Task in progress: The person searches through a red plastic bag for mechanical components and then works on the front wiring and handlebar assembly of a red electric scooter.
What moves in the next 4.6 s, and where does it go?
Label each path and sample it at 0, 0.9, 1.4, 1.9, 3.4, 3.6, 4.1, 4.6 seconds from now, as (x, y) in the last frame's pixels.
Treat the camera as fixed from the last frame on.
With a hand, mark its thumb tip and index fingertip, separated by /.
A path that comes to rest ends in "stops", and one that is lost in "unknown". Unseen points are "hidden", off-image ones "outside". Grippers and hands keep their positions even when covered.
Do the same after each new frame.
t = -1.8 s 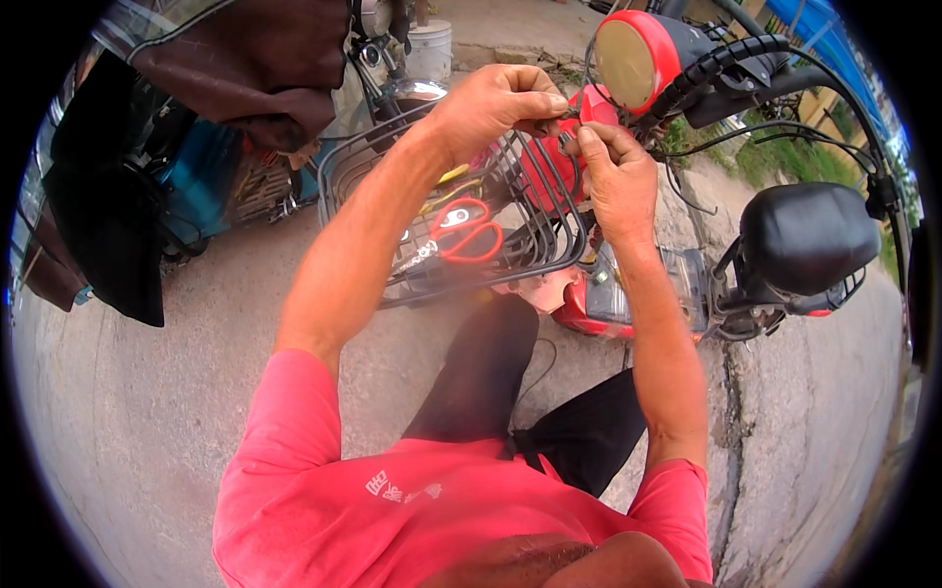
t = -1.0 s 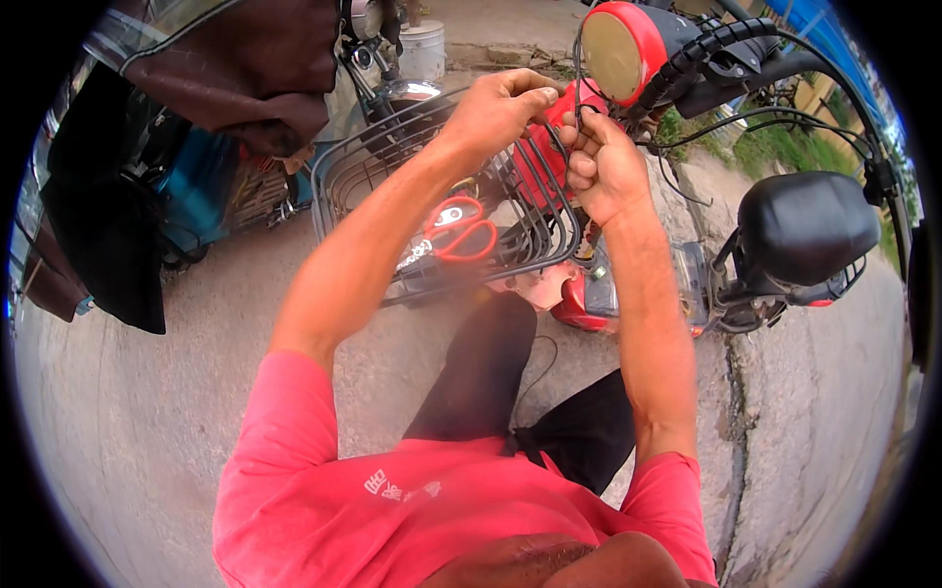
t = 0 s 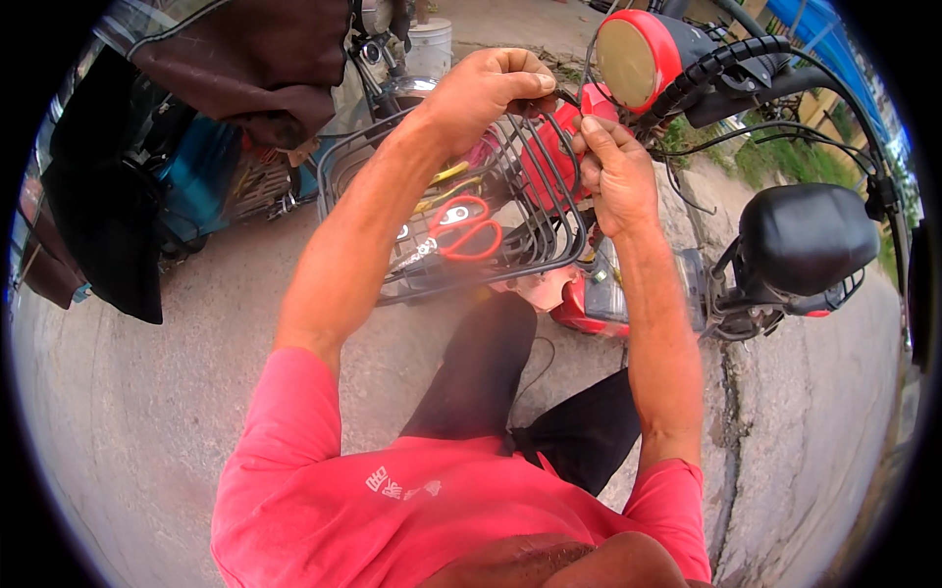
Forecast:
thin black scooter wiring: (571, 103) (587, 104) (587, 107) (585, 110) (544, 99) (549, 99) (529, 87) (560, 124)
left hand: (550, 82)/(551, 93) (559, 78)/(551, 66) (579, 101)/(590, 95) (583, 97)/(578, 93) (549, 86)/(558, 81) (551, 87)/(557, 83) (532, 82)/(531, 75) (570, 105)/(558, 98)
right hand: (588, 121)/(577, 122) (598, 112)/(580, 113) (589, 119)/(577, 123) (595, 158)/(587, 144) (547, 245)/(550, 243) (546, 245)/(548, 243) (545, 238)/(546, 239) (596, 213)/(601, 193)

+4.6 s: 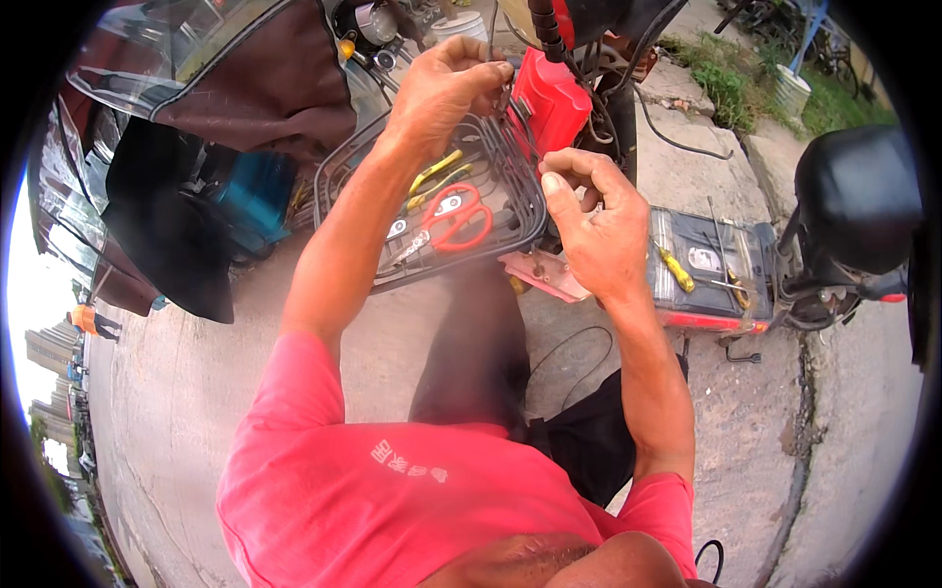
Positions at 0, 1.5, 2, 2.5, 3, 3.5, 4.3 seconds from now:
thin black scooter wiring: (508, 91) (522, 73) (515, 63) (503, 59) (496, 53) (488, 46) (471, 40)
left hand: (507, 69)/(501, 64) (511, 67)/(520, 70) (501, 65)/(508, 60) (470, 57)/(469, 65) (403, 39)/(403, 44) (397, 35)/(398, 43) (403, 41)/(413, 44)
right hand: (553, 181)/(561, 157) (529, 99)/(552, 82) (512, 76)/(529, 68) (526, 67)/(527, 61) (525, 59)/(514, 58) (512, 57)/(513, 58) (485, 57)/(501, 41)

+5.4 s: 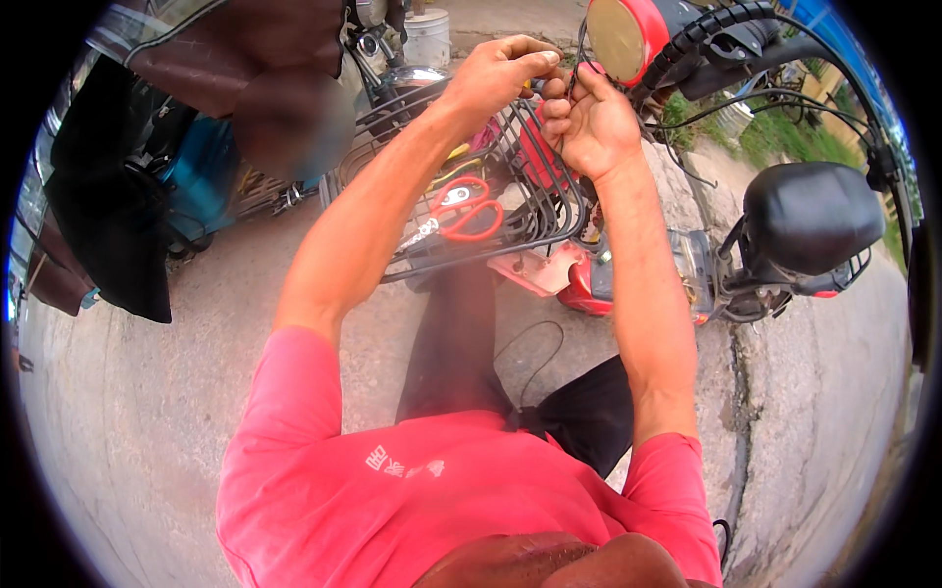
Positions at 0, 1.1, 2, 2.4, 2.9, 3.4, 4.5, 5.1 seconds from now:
left hand: (554, 58)/(558, 56) (568, 68)/(580, 65) (557, 60)/(556, 63) (533, 33)/(539, 40) (463, 67)/(464, 68) (479, 139)/(480, 135) (559, 64)/(562, 71) (565, 60)/(564, 70)
right hand: (583, 68)/(553, 70) (583, 70)/(547, 80) (580, 75)/(544, 80) (582, 74)/(564, 74) (584, 83)/(569, 76) (568, 89)/(571, 77) (576, 78)/(575, 82) (567, 89)/(557, 93)

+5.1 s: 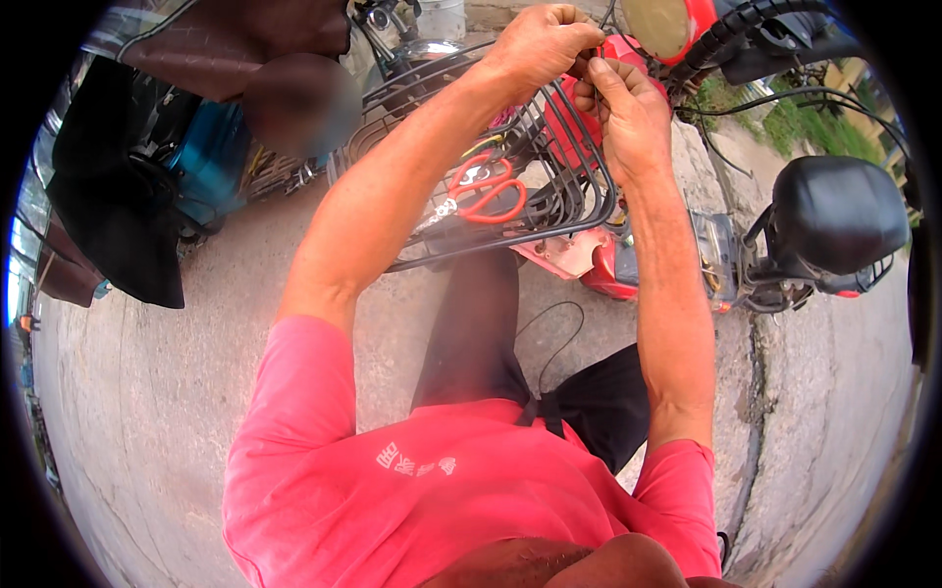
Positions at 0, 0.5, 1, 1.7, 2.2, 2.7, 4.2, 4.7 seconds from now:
thin black scooter wiring: (598, 53) (595, 53) (596, 50) (609, 50) (602, 49) (601, 43) (575, 70) (573, 71)
left hand: (594, 31)/(593, 42) (592, 30)/(594, 44) (592, 26)/(594, 38) (606, 43)/(601, 50) (596, 41)/(592, 47) (587, 11)/(587, 25) (549, 12)/(540, 31) (549, 34)/(534, 49)
right hand: (597, 62)/(585, 66) (591, 68)/(583, 74) (595, 80)/(593, 79) (612, 65)/(608, 62) (605, 63)/(601, 63) (593, 78)/(588, 82) (591, 86)/(586, 90) (591, 88)/(587, 92)

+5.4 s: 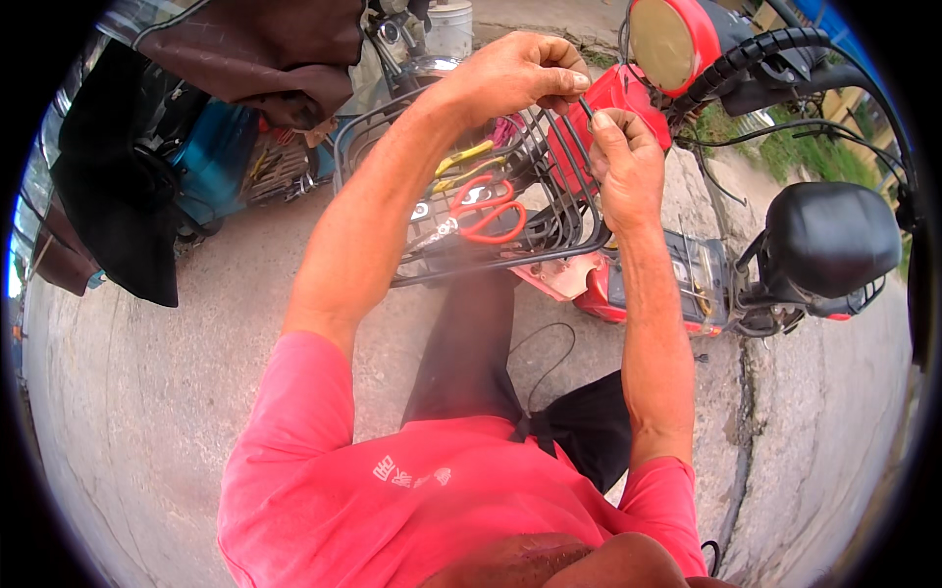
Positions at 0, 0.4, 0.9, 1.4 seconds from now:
thin black scooter wiring: (586, 103) (582, 98) (613, 97) (617, 96)
left hand: (590, 82)/(582, 88) (569, 47)/(571, 58) (620, 79)/(619, 87) (618, 68)/(623, 79)

